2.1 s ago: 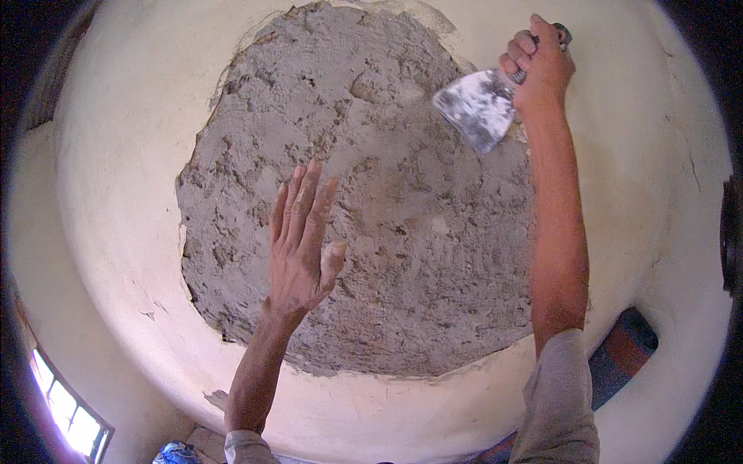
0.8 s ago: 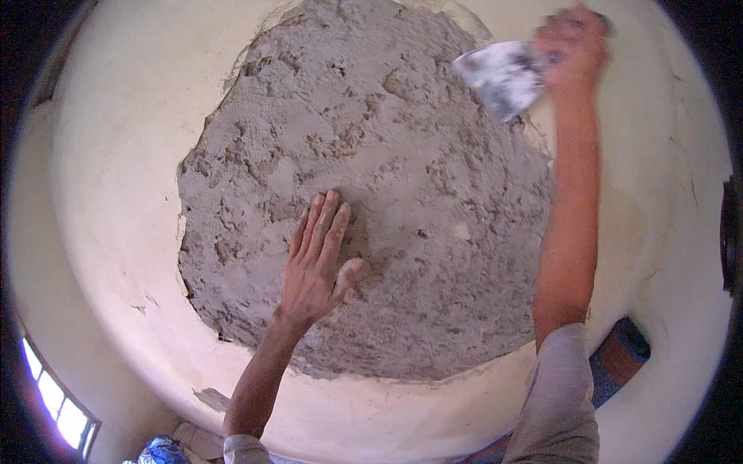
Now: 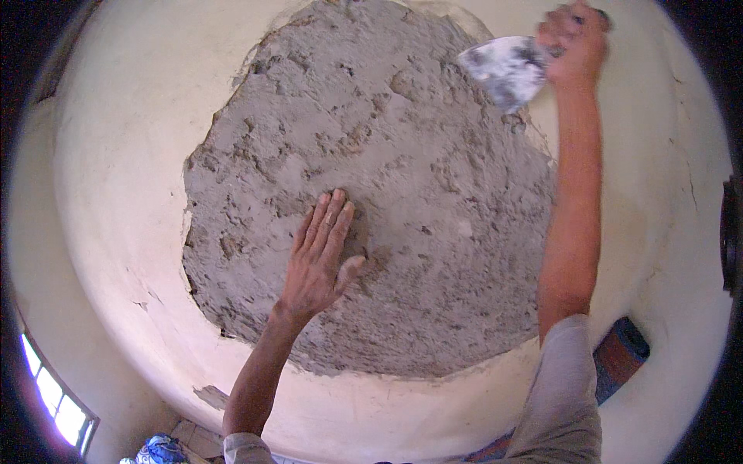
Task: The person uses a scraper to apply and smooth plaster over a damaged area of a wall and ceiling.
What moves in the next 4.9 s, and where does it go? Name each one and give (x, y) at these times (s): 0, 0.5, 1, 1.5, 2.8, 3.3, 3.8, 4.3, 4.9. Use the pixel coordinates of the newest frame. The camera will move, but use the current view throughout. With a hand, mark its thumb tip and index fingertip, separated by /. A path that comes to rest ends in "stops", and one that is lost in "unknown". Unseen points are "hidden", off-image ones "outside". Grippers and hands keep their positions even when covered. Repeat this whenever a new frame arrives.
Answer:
metal scraper with dark handle: (531, 60) (534, 59) (503, 51) (478, 92) (392, 299) (391, 279) (386, 281) (389, 285) (382, 256)
left hand: (363, 254)/(347, 202) (364, 255)/(345, 202) (361, 256)/(347, 207) (350, 255)/(331, 213) (437, 335)/(433, 312) (430, 325)/(428, 302) (424, 320)/(426, 297) (426, 323)/(427, 303) (424, 297)/(422, 288)
right hand: outside/(558, 18) outside/(567, 16) outside/(530, 8) (511, 20)/(515, 43) (422, 347)/(417, 331) (419, 330)/(413, 344) (416, 332)/(405, 338) (416, 337)/(403, 338) (416, 317)/(403, 322)

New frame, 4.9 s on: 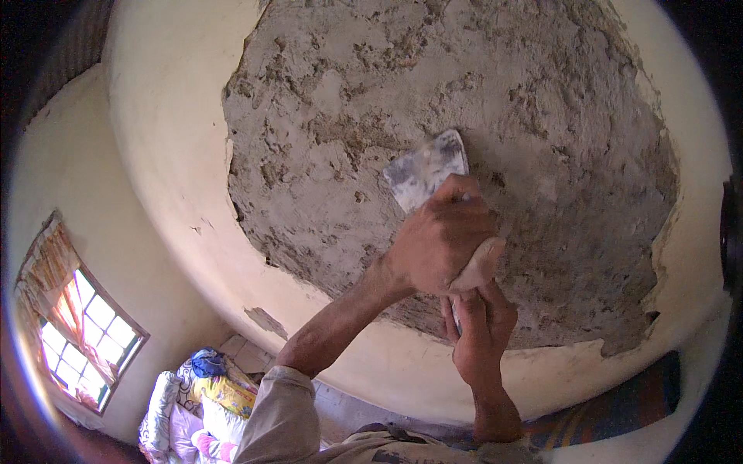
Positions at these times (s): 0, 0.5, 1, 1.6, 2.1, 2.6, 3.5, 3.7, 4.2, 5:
metal scraper with dark handle: (441, 206) (442, 199) (439, 214) (440, 241) (451, 247) (441, 210) (412, 285) (403, 279) (446, 317) (421, 333)
left hand: (482, 270)/(483, 257) (479, 280)/(481, 255) (477, 285)/(481, 258) (482, 293)/(480, 272) (487, 283)/(494, 259) (477, 259)/(482, 235) (439, 318)/(434, 309) (436, 320)/(433, 309) (467, 347)/(467, 339) (446, 356)/(450, 347)
right hand: (465, 293)/(450, 293) (463, 293)/(449, 299) (460, 302)/(446, 309) (459, 313)/(447, 316) (468, 305)/(460, 313) (462, 278)/(448, 293) (424, 332)/(422, 335) (424, 330)/(422, 335) (452, 357)/(455, 367) (436, 364)/(435, 357)

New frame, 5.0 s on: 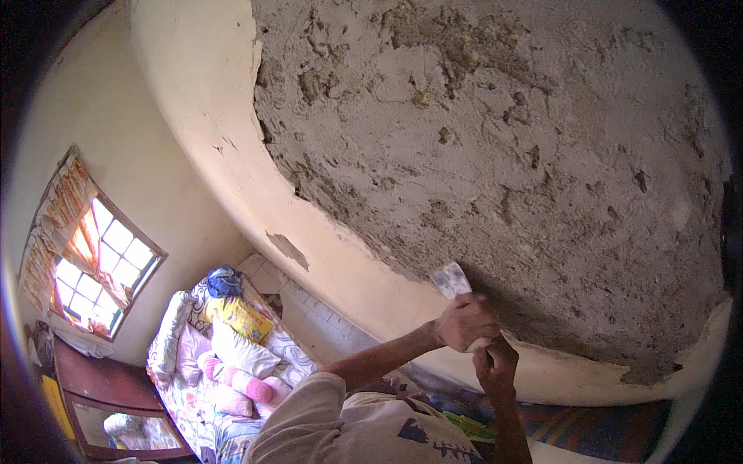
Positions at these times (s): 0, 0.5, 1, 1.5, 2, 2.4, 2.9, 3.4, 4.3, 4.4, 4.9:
metal scraper with dark handle: (464, 304) (435, 299) (428, 294) (429, 295) (417, 293) (393, 256) (391, 266) (382, 258) (392, 261) (423, 274) (374, 266)
left hand: (484, 336)/(491, 327) (440, 323)/(433, 299) (433, 318)/(421, 285) (447, 327)/(453, 294) (434, 341)/(426, 316) (373, 372)/(375, 365) (354, 393)/(354, 394) (356, 386)/(357, 386) (351, 390)/(352, 390) stops
right hand: (474, 346)/(475, 338) (445, 334)/(445, 309) (443, 323)/(449, 298) (448, 333)/(454, 313) (468, 300)/(465, 309) (454, 251)/(451, 270) (408, 290)/(414, 302) (419, 276)/(425, 288) (442, 256)/(446, 273) (475, 259)/(479, 277) (392, 274)/(400, 293)

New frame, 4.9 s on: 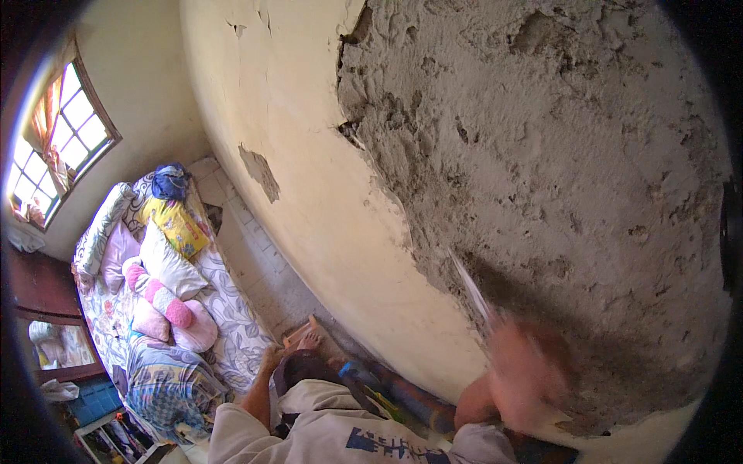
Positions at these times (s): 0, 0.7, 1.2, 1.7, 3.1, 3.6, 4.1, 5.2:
metal scraper with dark handle: (486, 313) (492, 310) (472, 299) (448, 292) (487, 327) (490, 340) (484, 348) (484, 340)
left hand: (285, 351)/(284, 349) (288, 347)/(288, 347) (284, 338)/(285, 335) (294, 320)/(297, 316) (336, 302)/(335, 260) (353, 295)/(352, 255) unknown
right hand: (529, 346)/(513, 358) (510, 330)/(483, 336) (518, 312)/(500, 314) (485, 331)/(479, 340) (485, 342)/(474, 350) (498, 341)/(504, 367) (463, 384)/(467, 386) (485, 389)/(481, 382)

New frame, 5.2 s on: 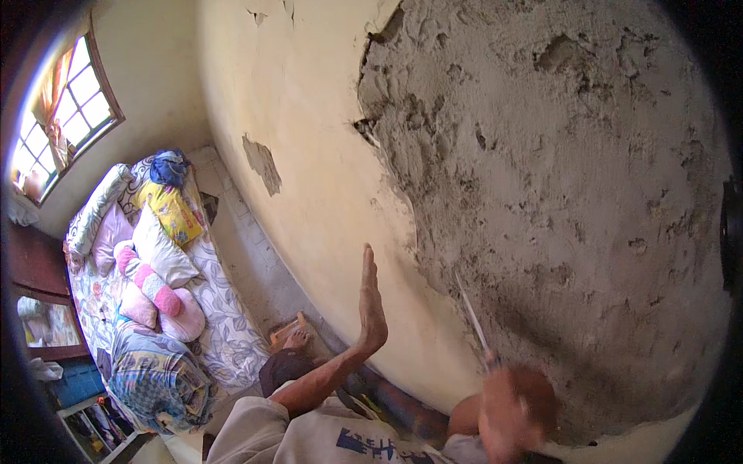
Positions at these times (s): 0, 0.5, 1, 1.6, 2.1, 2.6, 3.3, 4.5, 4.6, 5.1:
metal scraper with dark handle: (484, 343) (486, 339) (457, 322) (447, 294) (485, 311) (485, 289) (448, 227) (406, 290) (401, 286) (426, 188)
right hand: (485, 391)/(479, 384) (486, 403)/(484, 397) (482, 411)/(479, 401) (467, 347)/(459, 348) (494, 373)/(479, 370) (505, 318)/(490, 331) (522, 273)/(513, 287) (449, 352)/(444, 326) (427, 342)/(424, 303) (425, 253)/(434, 220)

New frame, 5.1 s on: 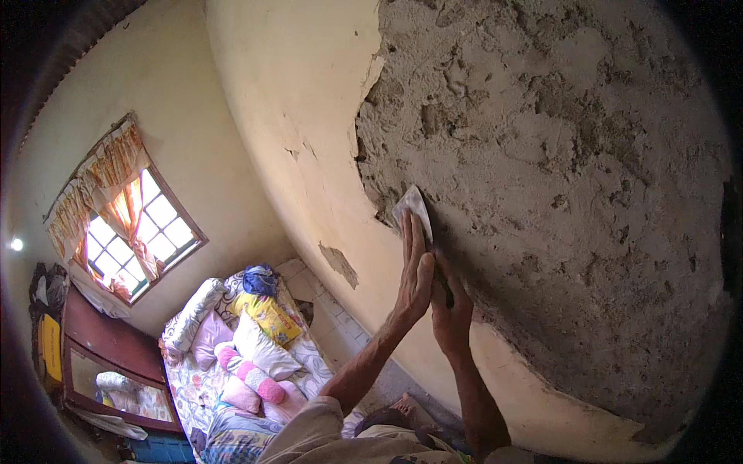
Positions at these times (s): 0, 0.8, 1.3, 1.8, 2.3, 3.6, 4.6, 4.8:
metal scraper with dark handle: (425, 240) (419, 260) (401, 284) (405, 206) (385, 214) (373, 221) (367, 224) (338, 190)
left hand: (431, 264)/(416, 226) (425, 286)/(409, 249) (387, 259)/(372, 233) (371, 232)/(361, 208) (362, 217)/(364, 194) (398, 229)/(377, 213) (381, 221)/(363, 204) (371, 228)/(361, 209)
right hand: (439, 286)/(443, 261) (424, 294)/(429, 264) (416, 304)/(425, 282) (430, 270)/(425, 234) (418, 268)/(403, 230) (411, 266)/(390, 234) (394, 264)/(387, 227) (358, 216)/(354, 184)

